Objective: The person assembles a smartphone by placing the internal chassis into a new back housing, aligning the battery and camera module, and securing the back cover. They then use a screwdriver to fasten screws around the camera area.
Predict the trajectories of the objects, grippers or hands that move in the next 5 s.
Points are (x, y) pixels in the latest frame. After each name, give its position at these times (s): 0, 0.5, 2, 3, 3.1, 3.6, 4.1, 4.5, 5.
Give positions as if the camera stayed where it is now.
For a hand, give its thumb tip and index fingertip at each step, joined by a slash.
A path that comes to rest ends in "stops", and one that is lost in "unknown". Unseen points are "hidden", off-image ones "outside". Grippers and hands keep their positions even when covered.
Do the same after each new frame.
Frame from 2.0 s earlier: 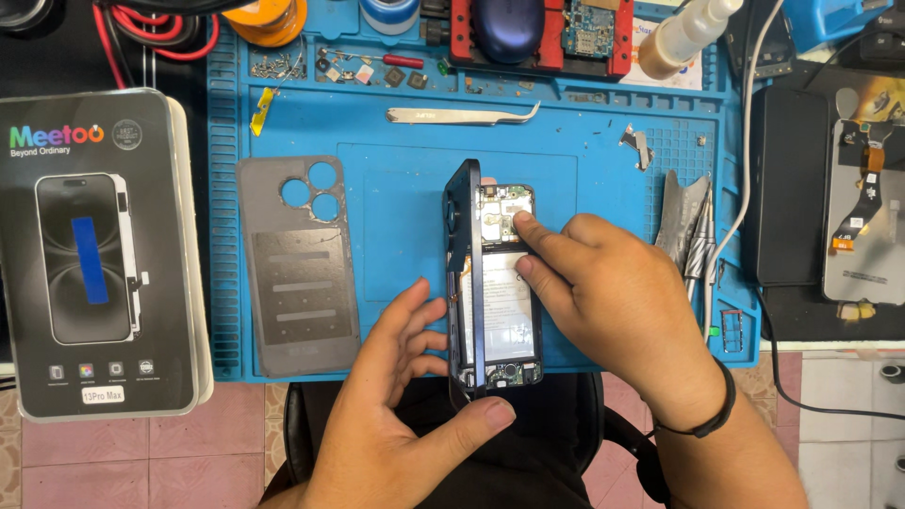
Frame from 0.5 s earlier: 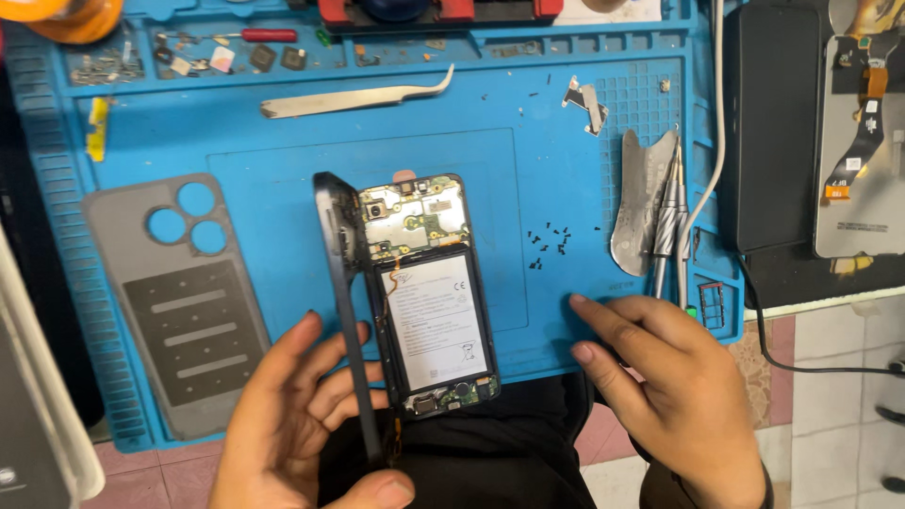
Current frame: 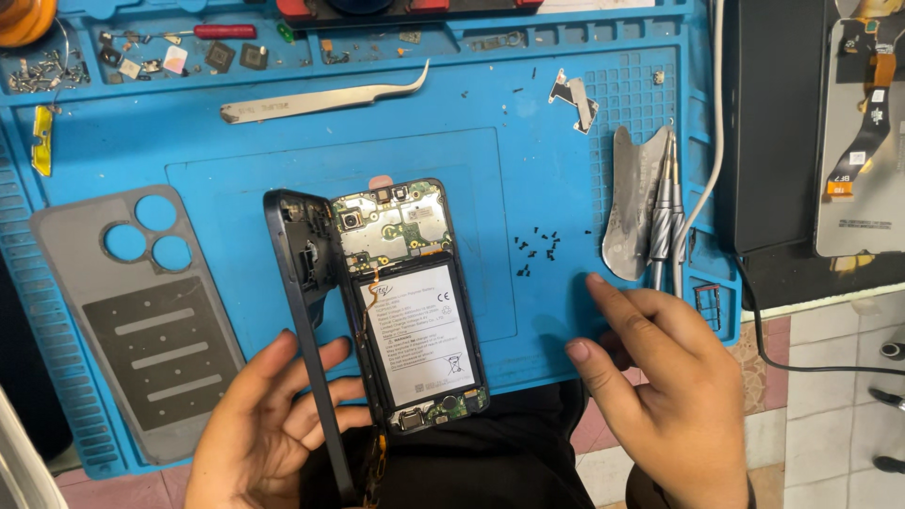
smartphone chassis with screen and battery: (413, 308) (413, 308) (416, 305) (443, 309) (442, 308) (440, 311) (450, 320) (449, 308) (454, 300)
dark blue phone back housing: (311, 344) (302, 343) (359, 318) (361, 329) (363, 329) (372, 326) (396, 331) (383, 320) (377, 314)
left hand: (282, 418)/(289, 331) (267, 342)/(309, 339) (412, 479)/(313, 320) outside/(321, 333) (420, 507)/(324, 333) (431, 503)/(328, 332) (462, 497)/(338, 320) (441, 485)/(328, 306) (438, 486)/(309, 297)
right hand: (568, 343)/(593, 281) (543, 327)/(589, 244) (461, 362)/(439, 316) (498, 384)/(480, 326) (497, 381)/(482, 323) (489, 388)/(473, 325) (487, 402)/(465, 316) (492, 386)/(467, 289) (504, 380)/(478, 283)

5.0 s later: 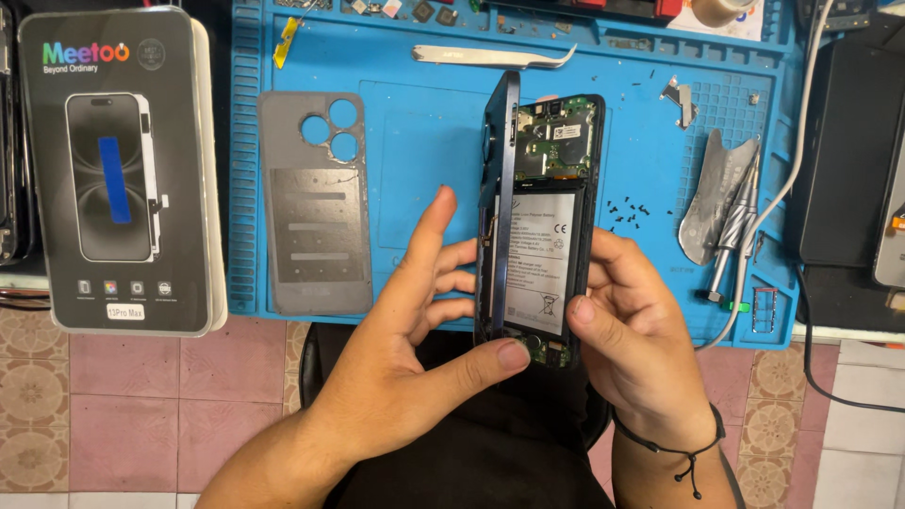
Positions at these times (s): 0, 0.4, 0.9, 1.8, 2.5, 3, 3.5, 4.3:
smartphone chassis with screen and battery: (547, 233) (543, 233) (547, 230) (549, 231) (548, 222) (561, 235) (570, 233) (569, 238)
dark blue phone back housing: (496, 215) (485, 212) (510, 218) (504, 213) (478, 205) (502, 236) (515, 236) (513, 240)
left hand: (514, 362)/(441, 196) (494, 363)/(455, 212) (524, 371)/(506, 229) (519, 365)/(493, 214) (505, 355)/(460, 213) (539, 388)/(508, 231) (539, 400)/(525, 258) (542, 397)/(515, 253)
right hand: (578, 303)/(564, 231) (579, 314)/(569, 234) (559, 321)/(561, 232) (573, 295)/(564, 225) (525, 335)/(572, 221) (581, 309)/(567, 232) (561, 326)/(558, 240) (586, 313)/(567, 231)

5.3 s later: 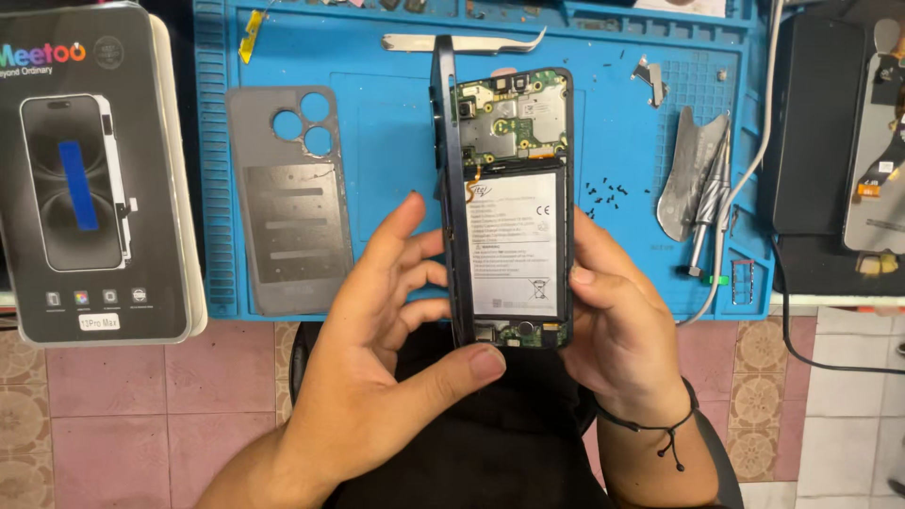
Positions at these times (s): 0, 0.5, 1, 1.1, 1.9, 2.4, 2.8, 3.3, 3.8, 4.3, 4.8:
smartphone chassis with screen and battery: (515, 209) (530, 213) (527, 216) (529, 220) (520, 222) (490, 197) (485, 209) (490, 212) (505, 212) (504, 209) (485, 204)
dark blue phone back housing: (451, 195) (459, 190) (458, 196) (461, 213) (503, 221) (483, 197) (482, 205) (488, 206) (505, 198) (504, 196) (485, 200)
left hand: (491, 367)/(419, 205) (505, 370)/(428, 205) (498, 373)/(427, 212) (497, 387)/(425, 219) (527, 369)/(506, 235) (500, 301)/(476, 190) (455, 270)/(446, 187) (469, 232)/(447, 161) (484, 194)/(491, 149) (502, 214)/(496, 132) (462, 154)/(463, 48)
right hand: (577, 268)/(535, 196) (587, 266)/(539, 195) (583, 276)/(545, 207) (585, 282)/(546, 210) (526, 316)/(534, 226) (488, 290)/(499, 212) (604, 145)/(646, 58) (570, 173)/(577, 119) (564, 201)/(583, 131) (561, 191)/(590, 127) (497, 182)/(587, 205)

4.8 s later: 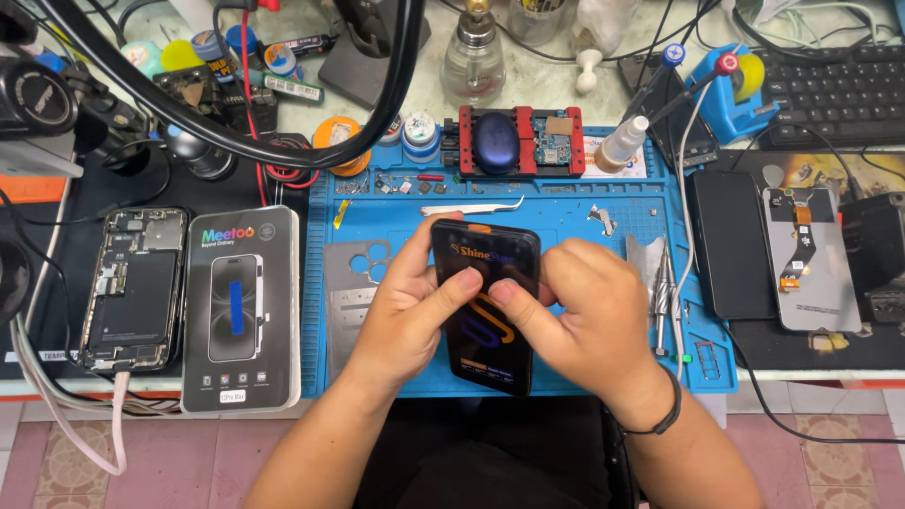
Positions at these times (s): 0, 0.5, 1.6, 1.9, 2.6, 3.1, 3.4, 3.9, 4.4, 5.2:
smartphone chassis with screen and battery: (488, 308) (468, 305) (436, 276) (430, 275) (430, 282) (482, 332) (483, 316) (485, 328) (483, 322) (470, 316)
dark blue phone back housing: (488, 305) (469, 302) (444, 272) (438, 271) (438, 278) (482, 328) (483, 309) (485, 324) (483, 319) (470, 312)
left hand: (471, 278)/(470, 216) (447, 260)/(452, 216) (429, 264)/(399, 208) (416, 260)/(396, 212) (406, 273)/(389, 238) (473, 349)/(459, 301) (474, 335)/(465, 283) (465, 333)/(465, 308) (480, 341)/(481, 308) (478, 338)/(460, 289)
right hand: (494, 293)/(554, 306) (472, 309)/(529, 328) (458, 351)/(516, 357) (462, 351)/(507, 355) (469, 349)/(498, 324) (483, 349)/(492, 314) (520, 336)/(528, 298) (512, 345)/(522, 310) (509, 336)/(521, 307) (490, 344)/(528, 313)

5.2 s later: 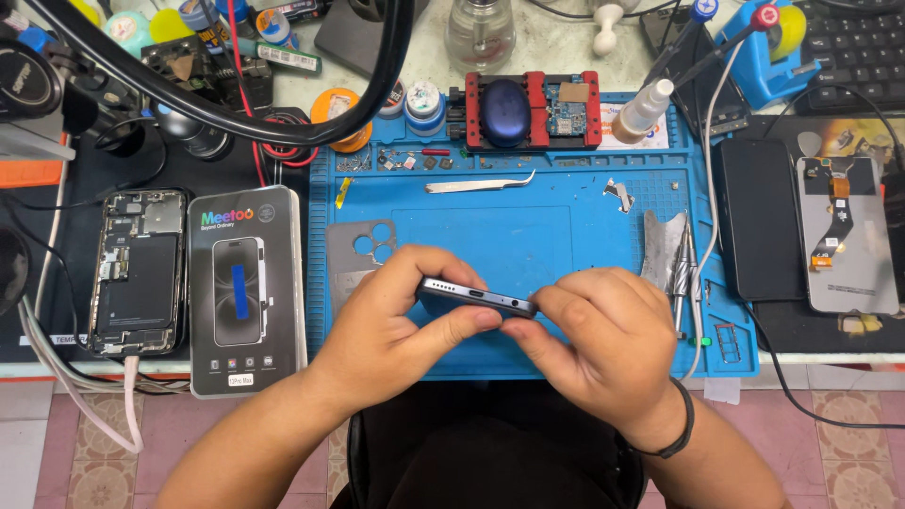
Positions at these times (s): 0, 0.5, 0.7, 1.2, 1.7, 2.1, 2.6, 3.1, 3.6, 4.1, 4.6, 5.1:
smartphone chassis with screen and battery: (477, 301) (462, 352) (461, 354) (445, 346) (426, 336) (408, 321) (396, 322) (524, 352) (511, 335) (471, 328) (469, 320) (476, 311)
dark blue phone back housing: (477, 297) (465, 346) (464, 348) (450, 341) (431, 331) (414, 314) (395, 318) (519, 346) (508, 331) (468, 325) (462, 319) (469, 314)
left hand: (485, 324)/(467, 273) (456, 312)/(435, 279) (444, 299)/(426, 270) (408, 283)/(396, 263) (369, 269)/(365, 250) (320, 256)/(328, 243) (372, 354)/(330, 303) (517, 503)/(506, 471) (415, 363)/(411, 344) (398, 352)/(401, 333) (455, 416)/(432, 409) (484, 486)/(476, 471)
right hand: (498, 330)/(538, 298) (472, 356)/(534, 354) (470, 364)/(541, 363) (464, 376)/(529, 374) (464, 389)/(529, 387) (471, 404)/(538, 399) (516, 366)/(508, 330) (551, 335)/(523, 299) (523, 309)/(497, 283) (477, 314)/(458, 275) (477, 333)/(470, 294) (669, 309)/(685, 297)

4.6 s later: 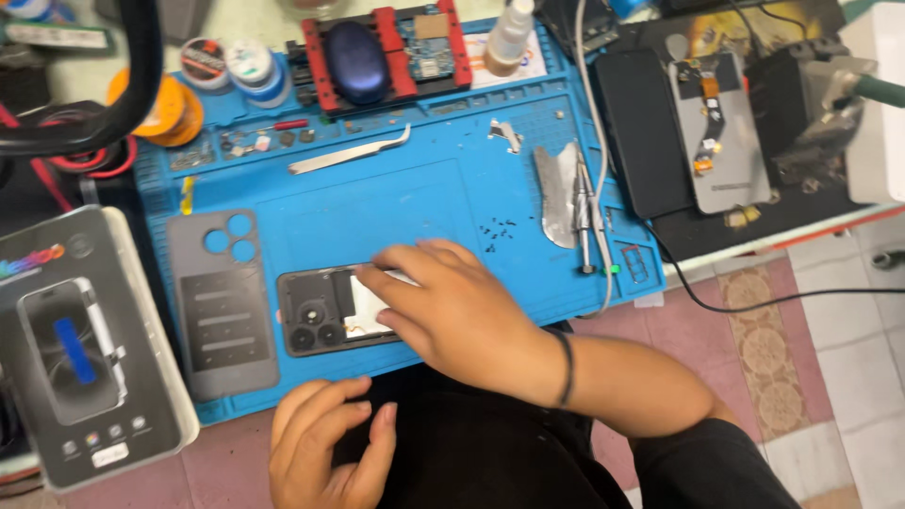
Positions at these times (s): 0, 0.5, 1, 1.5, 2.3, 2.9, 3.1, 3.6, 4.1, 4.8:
silver precision screwdriver: (583, 212) (583, 202) (625, 196) (602, 249) (560, 306) (523, 299) (524, 302) (531, 340) (542, 340) (497, 238)
tiny black screw: (532, 218) (532, 218) (532, 218) (532, 218) (480, 308) (438, 296) (429, 303) (445, 362) (447, 319) (449, 255)
left hand: (390, 405)/(359, 408) (440, 461)/(428, 449) (407, 465)/(384, 447) (411, 414)/(392, 402) (463, 324)/(408, 246) (440, 312)/(379, 242) (432, 316)/(361, 251) (450, 377)/(400, 290) (477, 414)/(435, 316) (506, 388)/(456, 287)
right hand: (389, 316)/(370, 276) (578, 241)/(589, 226) (640, 233)/(637, 201) (622, 261)/(614, 235) (595, 309)/(575, 290) (562, 292)/(543, 285) (569, 303)/(557, 288) (573, 326)/(559, 317) (589, 335)/(582, 313) (501, 243)/(501, 222)

